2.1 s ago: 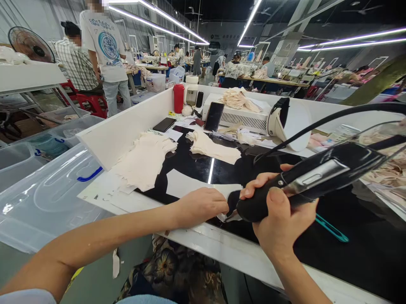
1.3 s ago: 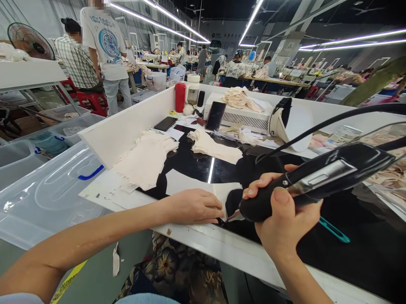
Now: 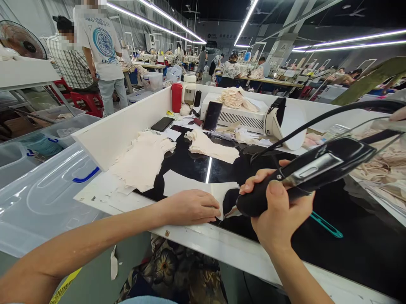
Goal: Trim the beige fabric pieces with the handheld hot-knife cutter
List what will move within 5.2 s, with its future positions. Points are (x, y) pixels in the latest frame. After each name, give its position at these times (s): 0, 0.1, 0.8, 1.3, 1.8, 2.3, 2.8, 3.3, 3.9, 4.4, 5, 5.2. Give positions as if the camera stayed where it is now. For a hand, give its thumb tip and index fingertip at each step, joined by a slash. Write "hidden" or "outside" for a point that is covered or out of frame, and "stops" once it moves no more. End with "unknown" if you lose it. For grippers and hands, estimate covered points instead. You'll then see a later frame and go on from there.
black handheld hot-knife cutter: (303, 175) (302, 174) (303, 175) (306, 174) (299, 174) (296, 172) (333, 165) (314, 167) (316, 165) (315, 165) (316, 168) (320, 170)
thin beige fabric piece: (198, 188) (198, 188) (198, 188) (198, 189) (198, 189) (198, 188) (191, 199) (190, 200) (188, 198) stops
left hand: (217, 219)/(218, 217) (217, 219)/(218, 217) (217, 220)/(218, 217) (217, 219)/(220, 217) (216, 220)/(221, 216) (216, 218)/(220, 214) (215, 231)/(218, 225) (229, 222)/(232, 212) (227, 220)/(232, 210) (226, 219)/(231, 210) (227, 218)/(232, 209) (224, 215)/(229, 209)
right hand: (265, 175)/(281, 164) (264, 174)/(280, 165) (265, 176)/(281, 167) (266, 175)/(284, 166) (260, 174)/(277, 167) (256, 175)/(273, 167) (301, 158)/(314, 166) (280, 163)/(291, 166) (282, 162)/(292, 165) (281, 163)/(292, 165) (280, 167)/(291, 169) (281, 169)/(293, 167)

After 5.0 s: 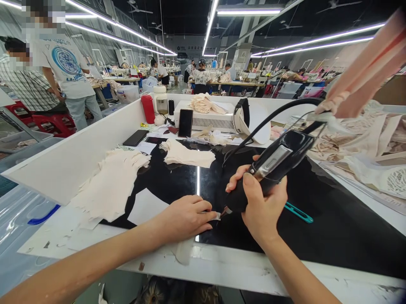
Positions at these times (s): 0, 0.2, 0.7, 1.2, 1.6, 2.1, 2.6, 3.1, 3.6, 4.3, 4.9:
black handheld hot-knife cutter: (270, 166) (274, 168) (280, 170) (273, 167) (274, 168) (276, 168) (259, 165) (268, 165) (270, 170) (264, 171) (278, 176)
left hand: (213, 228)/(216, 216) (208, 226)/(212, 218) (200, 224)/(201, 223) (200, 224)/(201, 223) (209, 226)/(210, 225) (204, 225)/(205, 226) (205, 225)/(207, 226) (205, 226)/(207, 226) (204, 226)/(206, 226) (204, 226)/(206, 226) (190, 225)/(203, 225)
right hand: (241, 171)/(253, 169) (242, 173)/(254, 168) (245, 176)/(260, 166) (243, 169)/(255, 167) (242, 172)/(256, 167) (244, 172)/(257, 167) (229, 169)/(243, 161) (239, 166)/(256, 159) (238, 173)/(253, 164) (235, 174)/(249, 166) (242, 177)/(259, 168)

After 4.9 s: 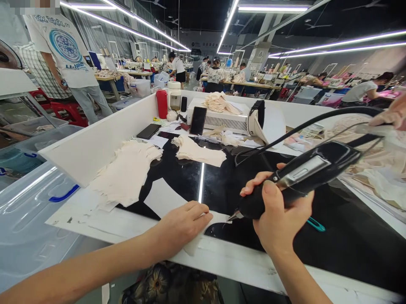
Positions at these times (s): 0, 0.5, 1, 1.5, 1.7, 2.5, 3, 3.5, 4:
black handheld hot-knife cutter: (299, 178) (311, 191) (314, 197) (293, 178) (280, 176) (272, 175) (273, 174) (263, 166) (261, 157)
left hand: (197, 219)/(210, 220) (193, 217)/(203, 223) (213, 248)/(211, 223) (211, 258)/(214, 223) (211, 258)/(214, 223) (207, 247)/(210, 223) (209, 255)/(208, 227) (210, 256)/(210, 228) (181, 214)/(192, 216)
right hand: (260, 176)/(277, 169) (266, 187)/(289, 183) (264, 192)/(290, 189) (253, 177)/(270, 171) (244, 176)/(260, 172) (236, 176)/(254, 172) (237, 173)/(261, 167) (230, 167)/(252, 162) (236, 157)/(255, 157)

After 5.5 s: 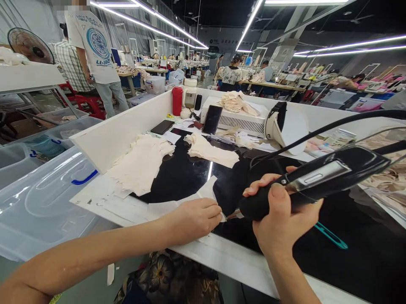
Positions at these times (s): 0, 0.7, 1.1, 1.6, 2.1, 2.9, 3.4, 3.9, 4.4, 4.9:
black handheld hot-knife cutter: (309, 182) (311, 183) (313, 186) (313, 186) (312, 178) (295, 166) (304, 183) (304, 182) (296, 174) (289, 169)
thin beige fabric piece: (193, 204) (193, 205) (193, 205) (193, 203) (193, 203) (193, 203) (205, 221) stops
left hand: (218, 221)/(218, 224) (216, 219)/(217, 221) (212, 221)/(217, 224) (214, 226)/(219, 223) (215, 229)/(221, 223) (215, 232)/(223, 224) (222, 247)/(221, 228) (212, 234)/(219, 228) (212, 236)/(220, 229) (215, 246)/(221, 228)
right hand: (268, 178)/(289, 174) (269, 179)/(289, 175) (267, 182)/(288, 176) (267, 182)/(289, 176) (269, 175)/(292, 169) (257, 164)/(278, 162) (259, 179)/(282, 172) (258, 178)/(280, 171) (255, 171)/(277, 166) (250, 168)/(271, 164)

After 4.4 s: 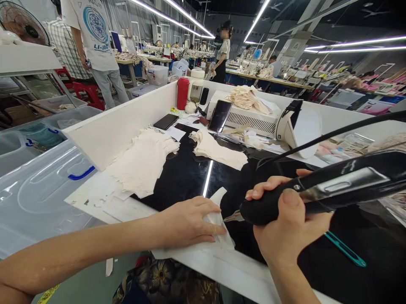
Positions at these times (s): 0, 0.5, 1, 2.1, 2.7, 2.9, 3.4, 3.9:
black handheld hot-knife cutter: (330, 188) (322, 182) (324, 186) (310, 172) (320, 182) (323, 185) (318, 177) (308, 171)
thin beige fabric piece: (211, 223) (212, 226) (205, 235) (206, 233) (213, 239) stops
left hand: (216, 242)/(225, 234) (219, 252)/(227, 233) (215, 226)/(217, 219) (212, 226)/(219, 220) (215, 215)/(218, 215) (211, 213)/(217, 217) stops
right hand: (277, 181)/(302, 175) (272, 177)/(295, 173) (270, 181)/(296, 174) (264, 167)/(289, 165) (267, 178)/(290, 172) (270, 179)/(290, 172) (270, 172)/(292, 168) (262, 167)/(285, 166)

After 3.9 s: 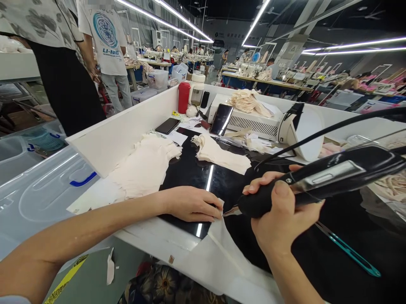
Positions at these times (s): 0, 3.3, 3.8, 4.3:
black handheld hot-knife cutter: (320, 181) outside stops
thin beige fabric piece: (219, 247) (213, 269) (210, 270) (206, 272)
left hand: (214, 222)/(221, 227) (250, 277)/(241, 263) (244, 287)/(238, 273) (238, 282)/(234, 273)

